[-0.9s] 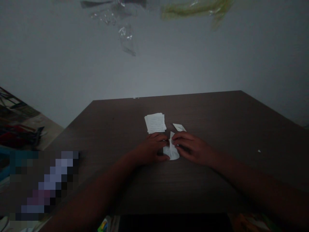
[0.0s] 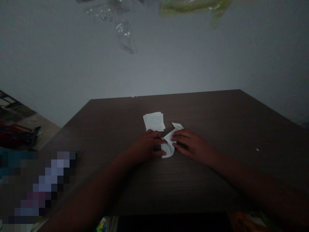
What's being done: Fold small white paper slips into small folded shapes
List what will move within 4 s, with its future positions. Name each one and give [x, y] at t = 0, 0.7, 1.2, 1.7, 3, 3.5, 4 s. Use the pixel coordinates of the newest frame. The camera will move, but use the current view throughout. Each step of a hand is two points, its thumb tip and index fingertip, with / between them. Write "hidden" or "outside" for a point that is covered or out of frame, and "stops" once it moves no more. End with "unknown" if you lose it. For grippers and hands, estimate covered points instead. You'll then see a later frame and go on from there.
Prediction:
right hand: [173, 144]/[168, 143] [172, 154]/[166, 152] [171, 155]/[164, 152] stops

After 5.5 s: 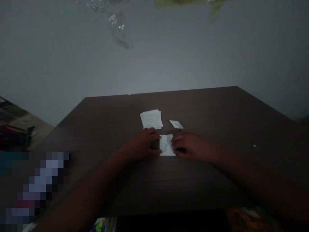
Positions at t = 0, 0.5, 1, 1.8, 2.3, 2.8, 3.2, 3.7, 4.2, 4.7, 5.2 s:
left hand: [160, 153]/[163, 141] [160, 153]/[163, 141] [159, 152]/[162, 140] [164, 151]/[161, 140] [166, 148]/[162, 139] [164, 149]/[169, 144] [164, 150]/[169, 145] [164, 149]/[169, 145] [164, 150]/[169, 145] stops
right hand: [174, 152]/[174, 157] [174, 151]/[173, 155] [172, 141]/[172, 145] [172, 142]/[170, 141] [172, 150]/[169, 141] [173, 149]/[170, 142] [172, 139]/[170, 140] [171, 134]/[171, 137] [173, 146]/[170, 138] [172, 152]/[167, 139] [173, 151]/[172, 146]

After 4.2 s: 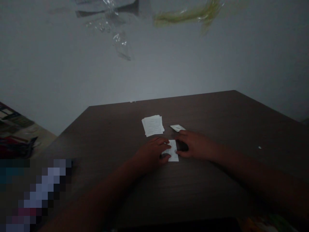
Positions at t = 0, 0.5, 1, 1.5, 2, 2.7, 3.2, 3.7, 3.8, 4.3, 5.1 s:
left hand: [167, 156]/[171, 150] [167, 157]/[173, 151] [169, 158]/[173, 151] [170, 162]/[174, 151] [172, 164]/[174, 151] [170, 163]/[175, 153] [169, 164]/[174, 153] [168, 164]/[174, 154] [168, 165]/[174, 154] [170, 166]/[175, 153] [170, 167]/[174, 154]
right hand: [176, 152]/[172, 144] [175, 158]/[170, 145] [176, 157]/[175, 152] [176, 163]/[173, 155] [176, 156]/[175, 152] [174, 151]/[174, 149] [175, 143]/[177, 145] [175, 159]/[174, 151] [175, 159]/[174, 151] [176, 147]/[177, 147] [177, 149]/[178, 148]

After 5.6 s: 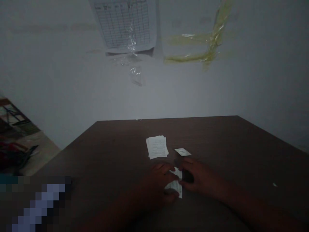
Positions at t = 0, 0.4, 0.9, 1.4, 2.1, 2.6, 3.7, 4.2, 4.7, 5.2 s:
left hand: [175, 199]/[180, 183] [176, 197]/[180, 180] [176, 197]/[180, 180] [176, 197]/[180, 181] [174, 196]/[179, 182] [172, 195]/[178, 176] stops
right hand: [179, 183]/[178, 176] [181, 187]/[179, 180] [182, 176]/[182, 176] [182, 172]/[182, 175] [181, 168]/[182, 172] [182, 179]/[182, 176] [182, 178]/[183, 171] [183, 174]/[184, 170] [182, 172]/[185, 169] [182, 177]/[186, 173]

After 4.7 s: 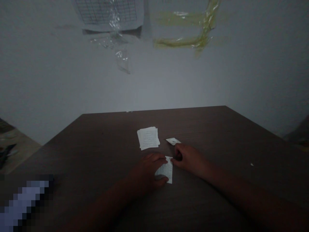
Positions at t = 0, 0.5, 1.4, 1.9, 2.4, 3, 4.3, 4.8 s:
left hand: [164, 181]/[170, 165] [163, 180]/[169, 165] [164, 181]/[171, 165] [165, 182]/[170, 166] [165, 181]/[170, 164] [163, 180]/[167, 158] [163, 179]/[169, 159] [164, 180]/[171, 159]
right hand: [173, 160]/[176, 158] [173, 165]/[176, 161] [174, 173]/[178, 170] [174, 183]/[179, 179] [175, 156]/[177, 158] [176, 161]/[172, 161] [170, 158]/[170, 159] [169, 157]/[172, 154]

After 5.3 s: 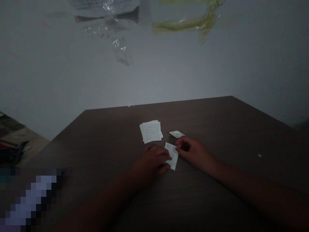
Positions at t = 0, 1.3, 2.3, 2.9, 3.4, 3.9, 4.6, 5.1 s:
left hand: [165, 165]/[172, 162] [160, 159]/[167, 161] [158, 158]/[161, 163] [159, 161]/[163, 165] [158, 162]/[163, 165] [157, 163]/[163, 165] [154, 162]/[166, 163] [155, 162]/[164, 163]
right hand: [175, 149]/[176, 148] [172, 157]/[168, 158] [171, 164]/[165, 162] [172, 164]/[167, 163] [172, 165]/[168, 164] [172, 165]/[168, 165] stops

